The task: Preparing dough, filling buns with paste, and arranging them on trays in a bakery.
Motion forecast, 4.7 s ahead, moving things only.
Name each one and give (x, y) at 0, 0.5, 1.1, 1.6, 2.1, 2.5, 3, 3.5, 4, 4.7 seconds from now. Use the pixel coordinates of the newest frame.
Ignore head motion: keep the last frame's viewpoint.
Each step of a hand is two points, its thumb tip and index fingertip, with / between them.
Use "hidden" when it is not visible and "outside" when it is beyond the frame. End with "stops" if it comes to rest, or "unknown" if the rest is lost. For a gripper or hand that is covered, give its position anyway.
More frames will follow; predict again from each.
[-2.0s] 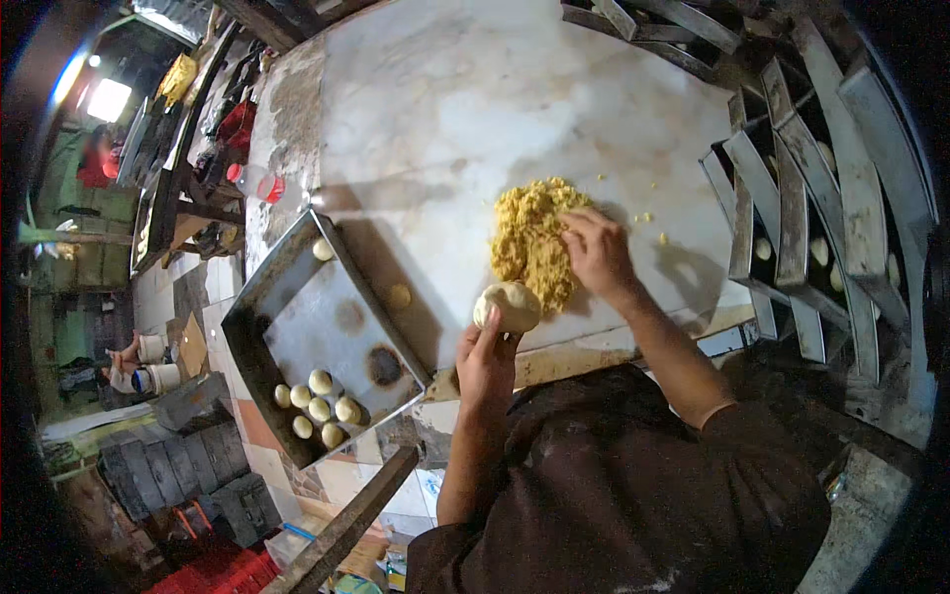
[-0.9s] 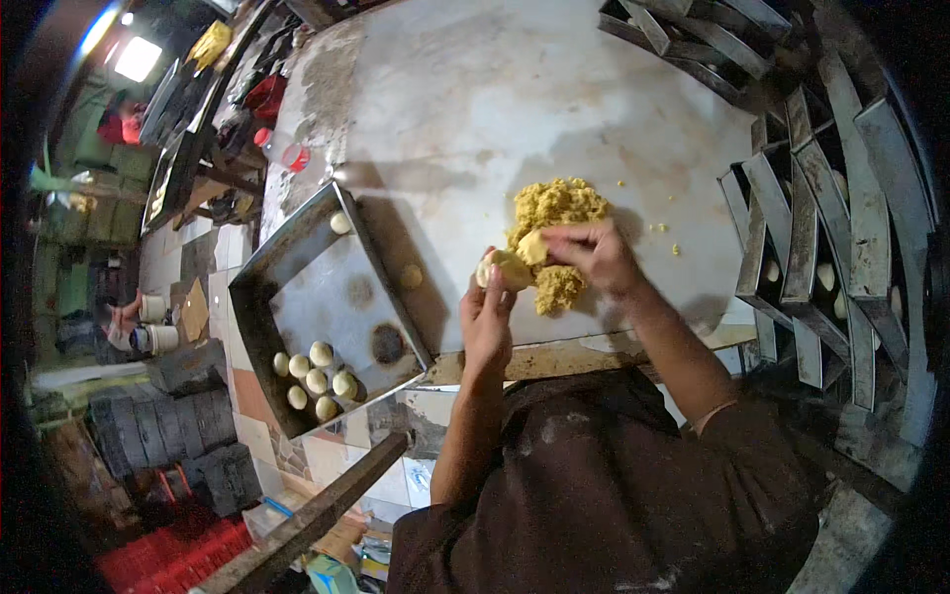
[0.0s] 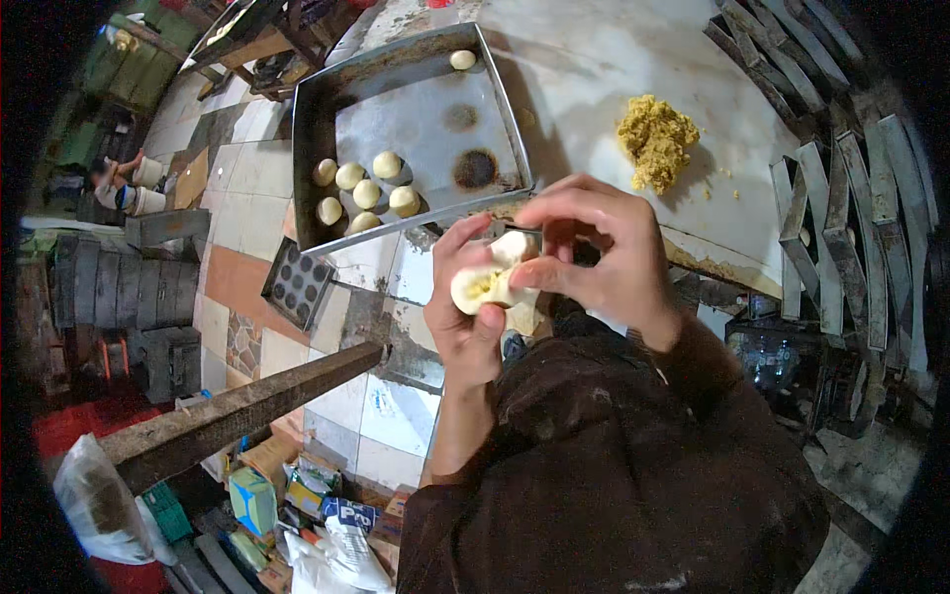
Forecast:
pale dough ball: (487, 279) (638, 138) (566, 111) (440, 111) (458, 112) stops
pale dough ball: (386, 165) (386, 165) (386, 165) (386, 165) (465, 123) (578, 86) (509, 196) (549, 218) (637, 129) (583, 123)
left hand: (499, 308)/(484, 240) (602, 168)/(618, 137) (619, 96)/(590, 102) (432, 174)/(414, 158) (473, 146)/(448, 117) (583, 102)/(563, 85) (492, 193)/(513, 182) (522, 218)/(536, 204) (632, 121)/(629, 117) (576, 121)/(570, 111)
right hand: (526, 267)/(526, 229) (658, 145)/(665, 112) (605, 123)/(594, 114) (447, 111)/(440, 103) (489, 125)/(485, 116) (604, 100)/(596, 68) (535, 141)/(518, 157) (663, 173)/(659, 171) (677, 132)/(669, 125) (629, 123)/(617, 106)

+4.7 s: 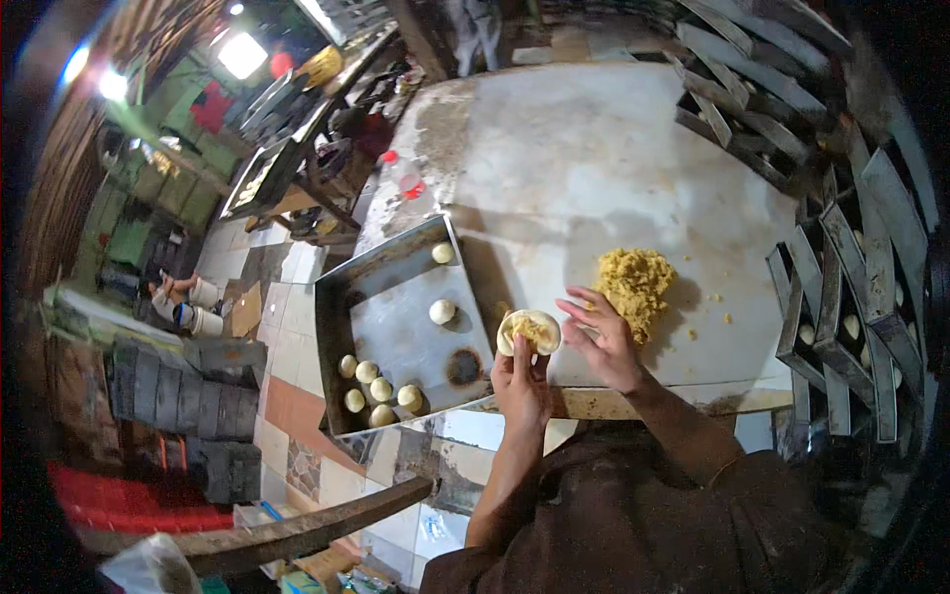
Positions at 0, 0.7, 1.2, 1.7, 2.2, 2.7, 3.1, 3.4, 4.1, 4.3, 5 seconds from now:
pale dough ball: (528, 333) (420, 473) (529, 363) (446, 352) (383, 372) (398, 329) stops
pale dough ball: (367, 371) (367, 371) (367, 371) (367, 371) (367, 371) (391, 342) (519, 302) (576, 353) (523, 427) (560, 375) (586, 313)
left hand: (517, 338)/(519, 319) (434, 480)/(417, 456) (487, 373)/(540, 344) (501, 341)/(473, 299) (414, 387)/(414, 378) (401, 348)/(390, 344) (530, 310)/(523, 295) (594, 366)/(549, 304) (511, 435)/(523, 409) (550, 383)/(555, 357) (574, 313)/(568, 292)
right hand: (567, 327)/(560, 304) (438, 465)/(435, 446) (555, 355)/(549, 320) (471, 344)/(464, 330) (383, 369)/(376, 358) (424, 339)/(428, 319) (539, 328)/(529, 288) (575, 337)/(567, 326) (640, 314)/(643, 305) (625, 313)/(637, 292) (619, 315)/(615, 301)

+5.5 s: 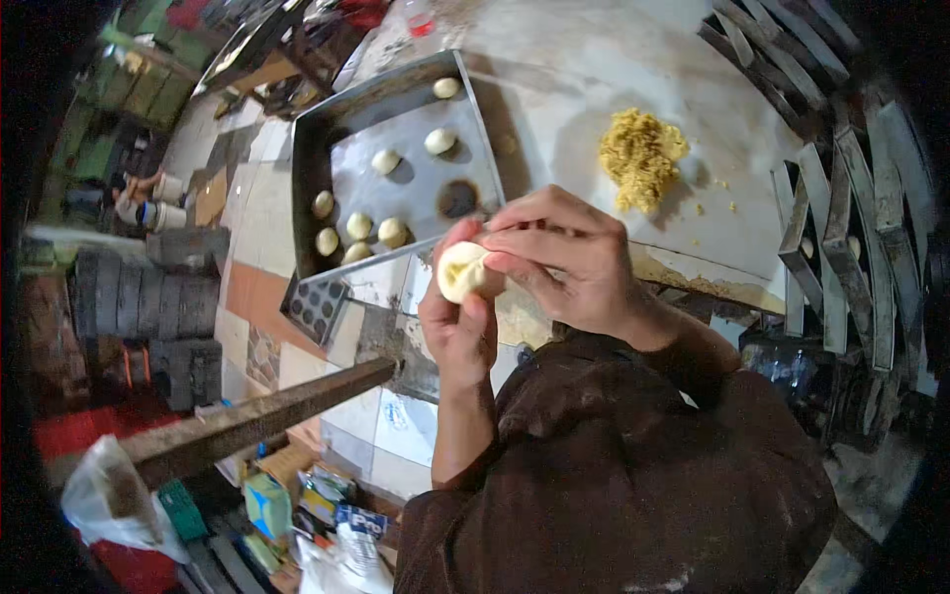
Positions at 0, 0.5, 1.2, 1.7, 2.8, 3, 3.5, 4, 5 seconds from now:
pale dough ball: (469, 272) (419, 315) (430, 189) (436, 191) (449, 196) stops
pale dough ball: (392, 232) (392, 232) (392, 232) (392, 232) (608, 137) (609, 131) (599, 143) (461, 233) (513, 172)
left hand: (466, 301)/(463, 228) (455, 323)/(402, 277) (484, 145)/(465, 170) (409, 241)/(383, 217) (608, 137)/(606, 146) (594, 125)/(604, 131) (591, 138)/(598, 141) (490, 259)/(445, 227) (501, 211)/(512, 177)
right hand: (499, 261)/(499, 243) (447, 330)/(430, 304) (481, 183)/(471, 176) (432, 205)/(432, 182) (622, 121)/(621, 128) (636, 124)/(643, 121) (637, 133)/(625, 120) (478, 250)/(485, 228) (533, 195)/(523, 152)

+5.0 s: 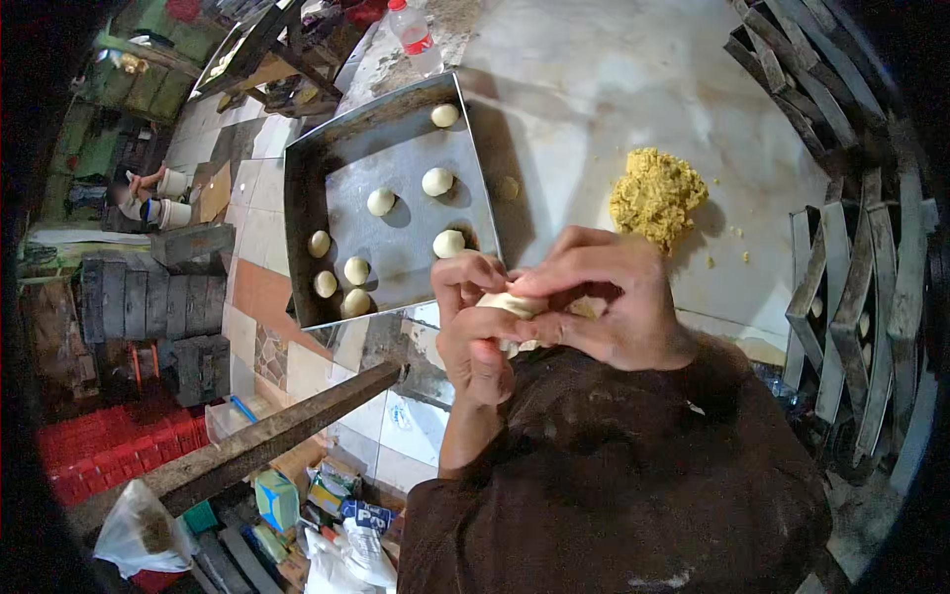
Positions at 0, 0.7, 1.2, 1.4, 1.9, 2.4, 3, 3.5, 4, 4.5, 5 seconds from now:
pale dough ball: (509, 312) (383, 320) (395, 261) stops
pale dough ball: (356, 270) (356, 270) (364, 267) (382, 271) (535, 245) (494, 337) (569, 290) (611, 206) (518, 293) (395, 429) (419, 333)
left hand: (491, 367)/(508, 311) (406, 292)/(406, 293) (364, 275)/(349, 269) (392, 256)/(377, 250) (535, 261)/(518, 224) (493, 335)/(517, 320) (567, 296)/(574, 266) (617, 200)/(612, 182) (526, 317)/(496, 249) (426, 439)/(364, 404) (463, 367)/(367, 279)
right hand: (529, 335)/(522, 286) (378, 321)/(358, 304) (391, 296)/(382, 253) (415, 260)/(415, 237) (545, 244)/(532, 211) (510, 305)/(499, 294) (659, 239)/(653, 224) (661, 213)/(656, 190) (557, 295)/(561, 276) (405, 446)/(393, 433) (449, 351)/(438, 330)

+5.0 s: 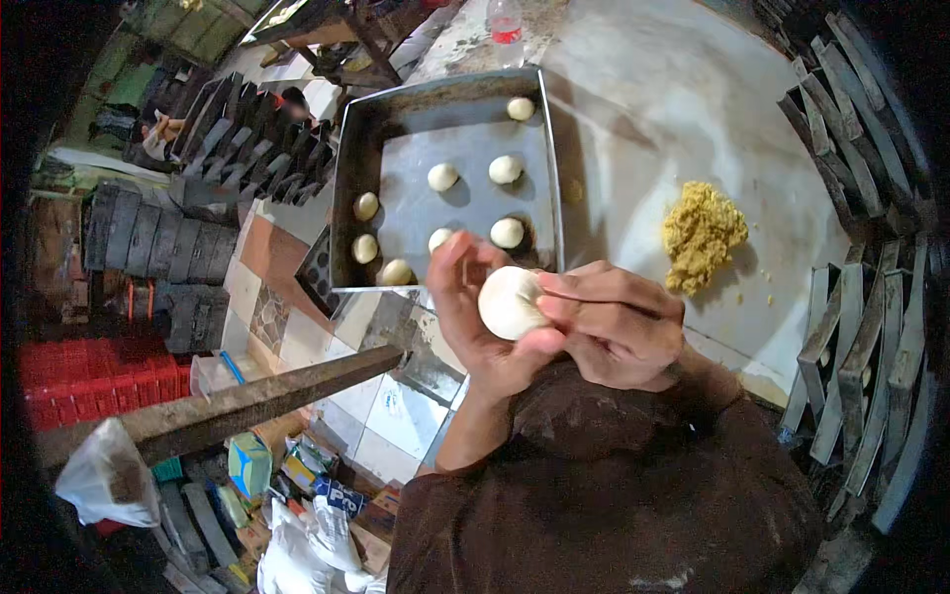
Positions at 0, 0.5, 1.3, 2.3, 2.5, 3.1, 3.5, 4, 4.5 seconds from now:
pale dough ball: (512, 303) (468, 188) (440, 118) stops
pale dough ball: (520, 108) (520, 108) (523, 92) (600, 289) (623, 334) (684, 272) (722, 231) (683, 304) (405, 470)
left hand: (571, 340)/(470, 235) (512, 212)/(507, 211) (385, 213)/(376, 204) (597, 295)/(613, 287) (597, 318)/(619, 314) (673, 268)/(676, 263) (715, 233)/(704, 209) (675, 324)/(670, 282) (394, 487)/(411, 427)
right hand: (549, 325)/(551, 299) (479, 221)/(459, 192) (527, 116)/(521, 90) (611, 253)/(598, 247) (670, 282)/(669, 276) (716, 278)/(709, 261) (733, 242)/(727, 232) (694, 311)/(699, 275) (430, 469)/(431, 441)

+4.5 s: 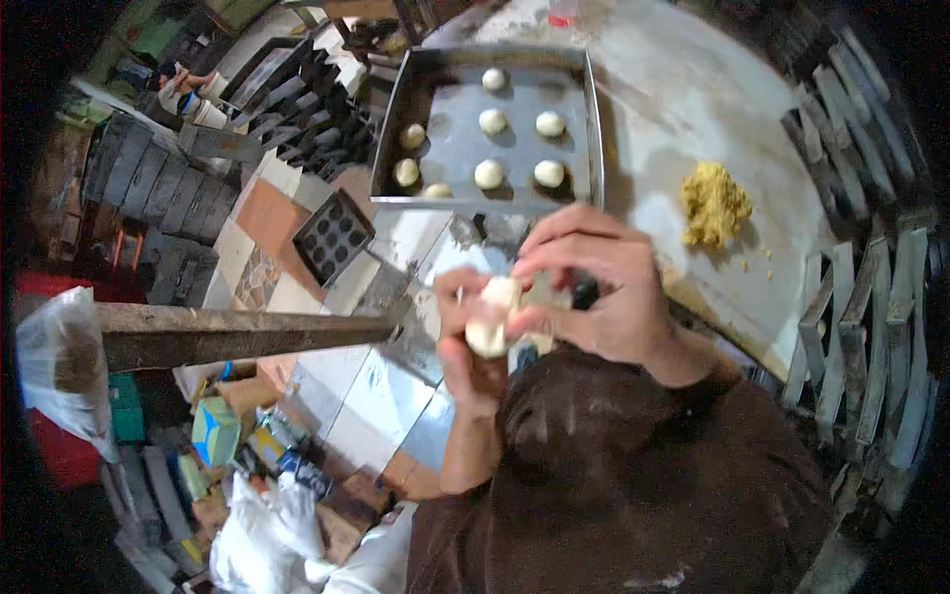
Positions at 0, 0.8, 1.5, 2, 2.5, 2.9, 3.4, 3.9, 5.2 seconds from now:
pale dough ball: (493, 319) (503, 140) (523, 87) hidden hidden hidden hidden hidden hidden
left hand: (463, 357)/(485, 292) (528, 159)/(519, 164) (394, 269)/(379, 266) (440, 549)/(433, 547) (523, 535)/(531, 528) (520, 557)/(527, 549) outside outside outside
right hand: (517, 324)/(526, 285) (515, 137)/(501, 113) (529, 78)/(520, 54) (480, 367)/(468, 359) (400, 426)/(404, 415) outside outside outside outside

